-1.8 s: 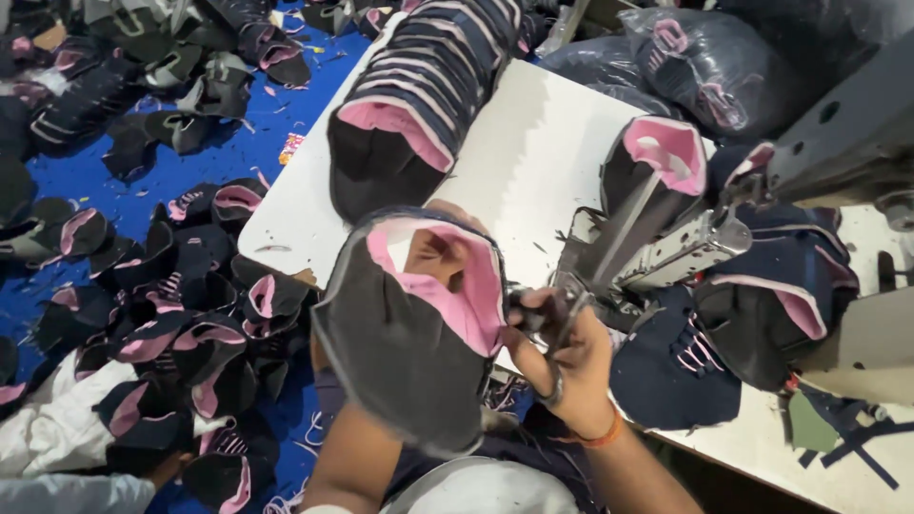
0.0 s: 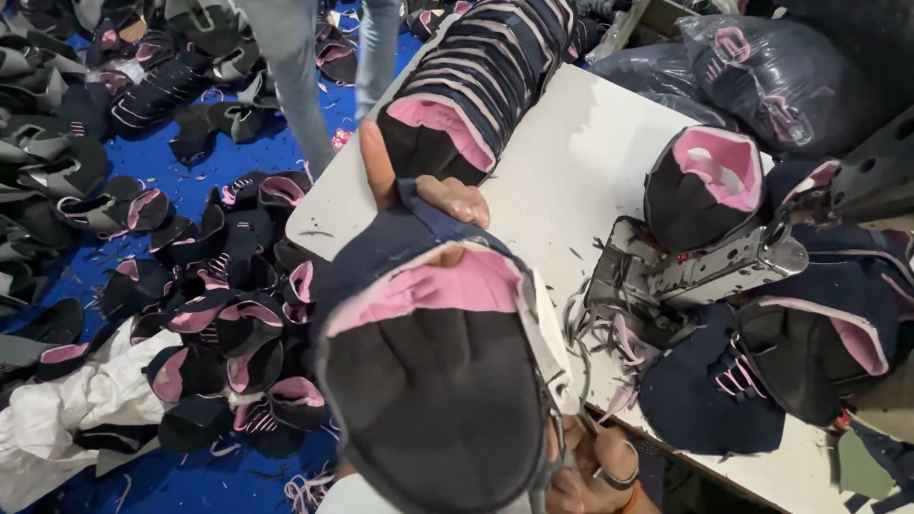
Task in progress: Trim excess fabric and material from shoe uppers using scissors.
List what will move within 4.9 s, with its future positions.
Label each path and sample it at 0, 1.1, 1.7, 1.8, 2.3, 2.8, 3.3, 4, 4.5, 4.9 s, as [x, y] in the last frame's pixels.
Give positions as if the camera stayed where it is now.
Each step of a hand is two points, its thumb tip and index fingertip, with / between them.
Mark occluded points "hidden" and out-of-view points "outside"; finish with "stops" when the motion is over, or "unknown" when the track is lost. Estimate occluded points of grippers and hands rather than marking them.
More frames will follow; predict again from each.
large metal scissors: [560, 407] [524, 430] [536, 432] [532, 430] [530, 431] [530, 427] [609, 400] [526, 360] [536, 413] [536, 413]
navy shoe upper with pink lining: [431, 357] [403, 382] [406, 384] [407, 383] [407, 387] [398, 391] [395, 393] [456, 358] [429, 383] [435, 381]
left hand: [423, 237]/[477, 225] [450, 283]/[477, 278] [442, 292]/[476, 280] [443, 293]/[480, 283] [453, 294]/[480, 293] [446, 302]/[476, 302] [442, 310]/[465, 309] [468, 282]/[486, 275] [485, 308]/[488, 316] [442, 318]/[495, 254]
right hand: [589, 500]/[556, 478] [520, 482]/[507, 459] [541, 484]/[523, 467] [534, 485]/[520, 462] [550, 495]/[519, 468] [530, 490]/[525, 464] [566, 466]/[568, 412] [533, 417]/[520, 385] [627, 443]/[530, 465] [584, 465]/[532, 464]

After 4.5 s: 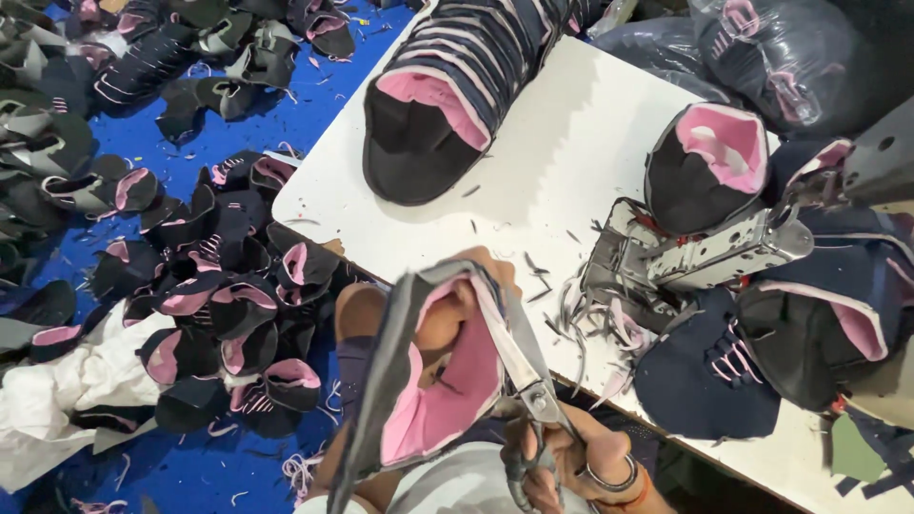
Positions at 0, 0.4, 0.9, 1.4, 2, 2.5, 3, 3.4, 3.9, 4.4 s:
large metal scissors: [537, 400] [537, 400] [537, 400] [537, 401] [531, 400] [526, 405] [541, 418] [534, 412] [585, 402] [653, 306]
navy shoe upper with pink lining: [426, 371] [430, 374] [431, 362] [423, 370] [374, 331] [383, 334] [403, 359] [403, 353] [476, 346] [513, 349]
left hand: [484, 294]/[487, 302] [437, 308]/[494, 239] [443, 282]/[491, 282] [450, 294]/[500, 299] [417, 278]/[468, 283] [450, 311]/[493, 311] [477, 350]/[502, 346] [464, 325]/[489, 363] [430, 267]/[445, 236] [467, 285]/[493, 273]
right hand: [631, 433]/[530, 451] [585, 454]/[532, 451] [617, 428]/[533, 453] [578, 450]/[533, 454] [556, 455]/[536, 453] [557, 459]/[530, 453] [591, 462]/[535, 468] [566, 467]/[541, 464] [592, 451]/[567, 433] [609, 383]/[602, 320]

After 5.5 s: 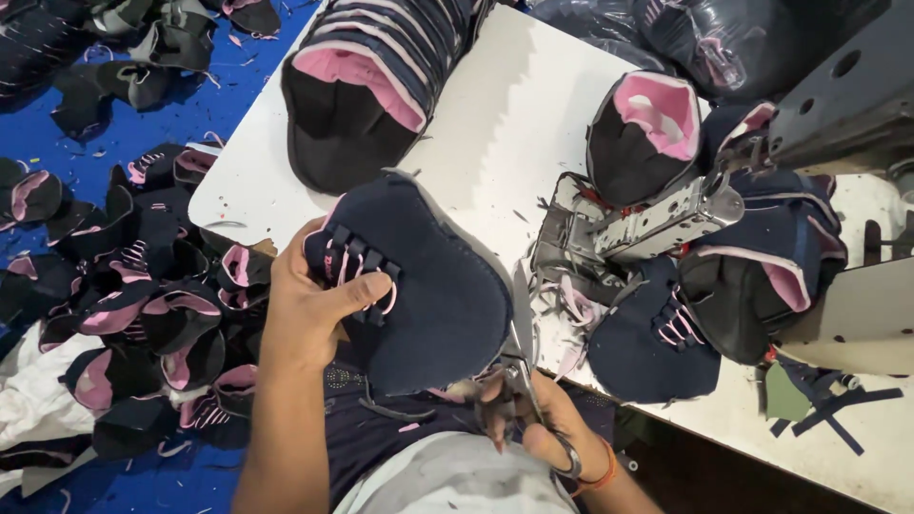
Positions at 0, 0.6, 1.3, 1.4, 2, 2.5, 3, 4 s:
large metal scissors: [518, 368] [522, 383] [524, 389] [522, 392] [532, 358] [516, 363] [541, 334] [566, 318]
navy shoe upper with pink lining: [414, 288] [406, 309] [396, 327] [392, 331] [385, 315] [461, 276] [458, 273] [438, 243]
left hand: [384, 281]/[357, 230] [387, 312]/[357, 234] [389, 344]/[369, 239] [388, 349]/[370, 243] [370, 332]/[332, 243] [444, 329]/[407, 266] [450, 328]/[401, 267] [409, 303]/[400, 275]
right hand: [535, 437]/[489, 394] [533, 454]/[501, 412] [502, 442]/[506, 421] [504, 436]/[509, 423] [489, 412]/[494, 383] [499, 436]/[478, 384] [510, 398]/[505, 371] [513, 376]/[523, 351]

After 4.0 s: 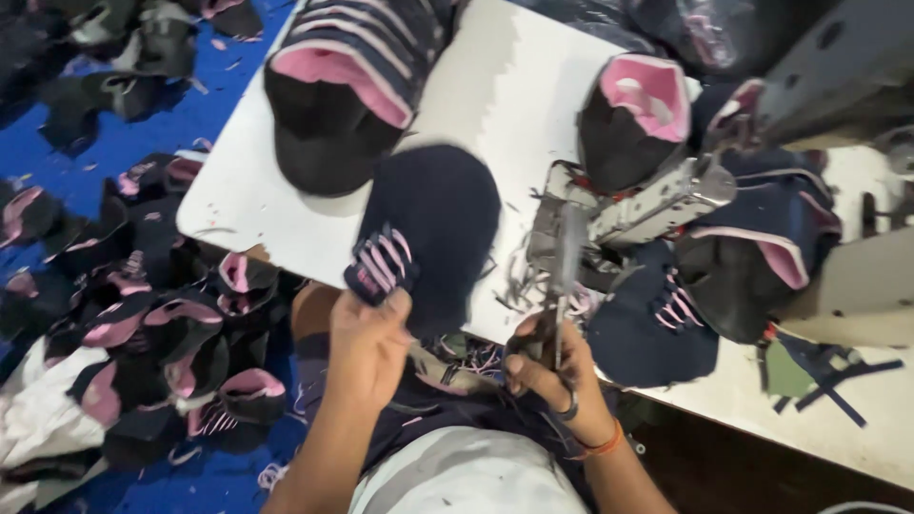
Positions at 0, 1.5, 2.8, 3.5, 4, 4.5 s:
large metal scissors: [560, 303] [547, 335] [593, 319] [579, 334] [589, 330] [581, 281]
navy shoe upper with pink lining: [426, 236] [443, 229] [323, 300] hidden hidden outside
navy shoe upper with pink lining: [336, 120] [336, 120] [336, 120] [336, 120] [360, 129] [398, 267]
left hand: [400, 299]/[389, 271] [479, 335]/[449, 294] [319, 290]/[309, 285] [346, 245]/[321, 239] [355, 169]/[284, 149] [352, 287]/[341, 266]
right hand: [510, 364]/[519, 339] [528, 374]/[561, 346] [566, 372]/[576, 344] [572, 376]/[573, 346] [580, 378]/[582, 351] [528, 319]/[557, 287]

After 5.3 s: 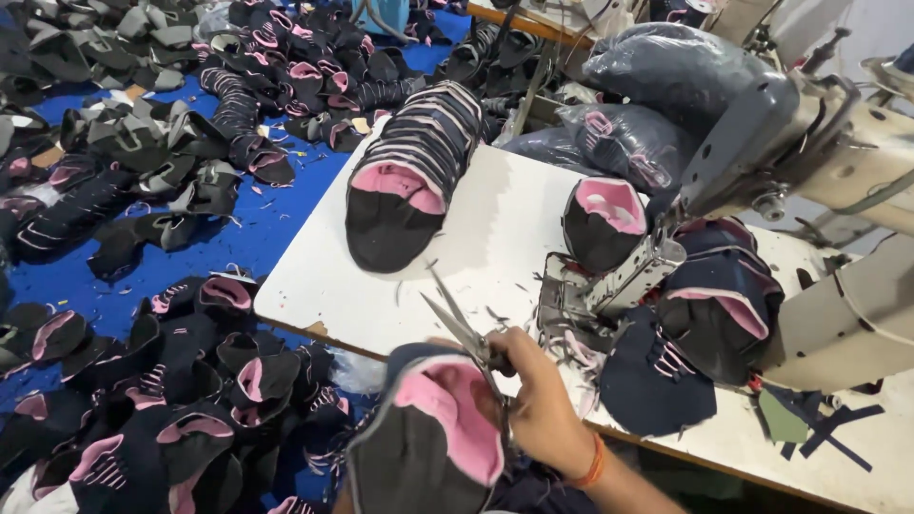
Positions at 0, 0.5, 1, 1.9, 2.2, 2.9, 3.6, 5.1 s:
large metal scissors: [478, 350] [518, 339] [470, 448] [479, 447] [476, 446] [495, 442] [489, 438] [504, 453]
navy shoe upper with pink lining: [426, 435] [337, 337] [299, 297] [292, 339] [294, 339] [333, 357] [335, 359] [311, 341]
left hand: [442, 346]/[466, 318] [364, 286]/[394, 257] [324, 252]/[335, 231] [354, 275]/[370, 249] [355, 283]/[379, 258] [392, 301]/[421, 278] [397, 313]/[430, 295] [410, 294]/[438, 300]
right hand: [473, 393]/[479, 356] [471, 380]/[483, 353] [522, 479]/[453, 471] [479, 511]/[478, 485] [512, 496]/[466, 485] [520, 476]/[478, 466] [538, 474]/[476, 469] [539, 475]/[488, 499]

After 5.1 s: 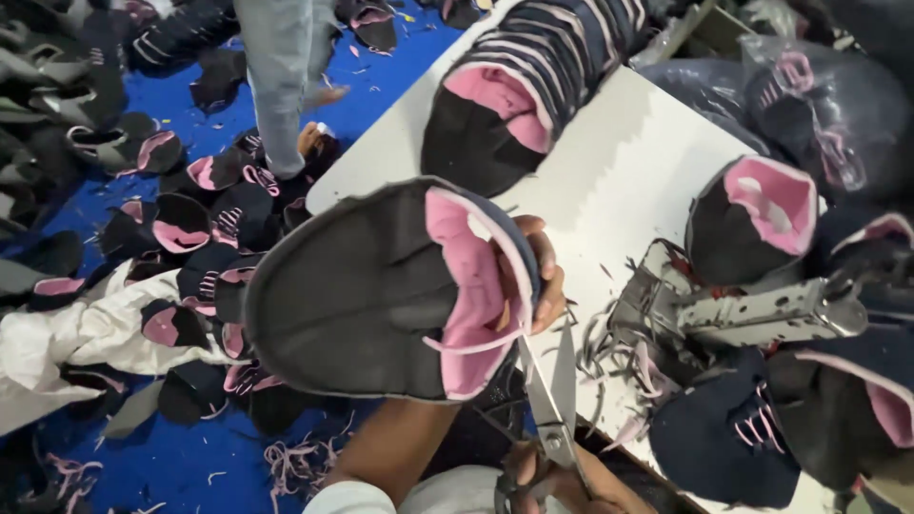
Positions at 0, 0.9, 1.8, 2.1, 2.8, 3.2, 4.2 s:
large metal scissors: [556, 435] [550, 432] [543, 439] [550, 451] [564, 435] [564, 448] [574, 425]
navy shoe upper with pink lining: [397, 291] [405, 328] [403, 313] [424, 295] [428, 307] [424, 303] [432, 306]
left hand: [513, 236]/[545, 257] [507, 274]/[557, 263] [492, 279]/[556, 301] [520, 298]/[571, 304] [514, 285]/[584, 341] [533, 279]/[578, 315] [531, 301]/[547, 301]
right hand: [589, 481]/[521, 467] [613, 485]/[516, 461] [562, 512]/[538, 486] [570, 507]/[536, 481] [586, 500]/[547, 474] [576, 501]/[537, 462] [610, 491]/[555, 472]

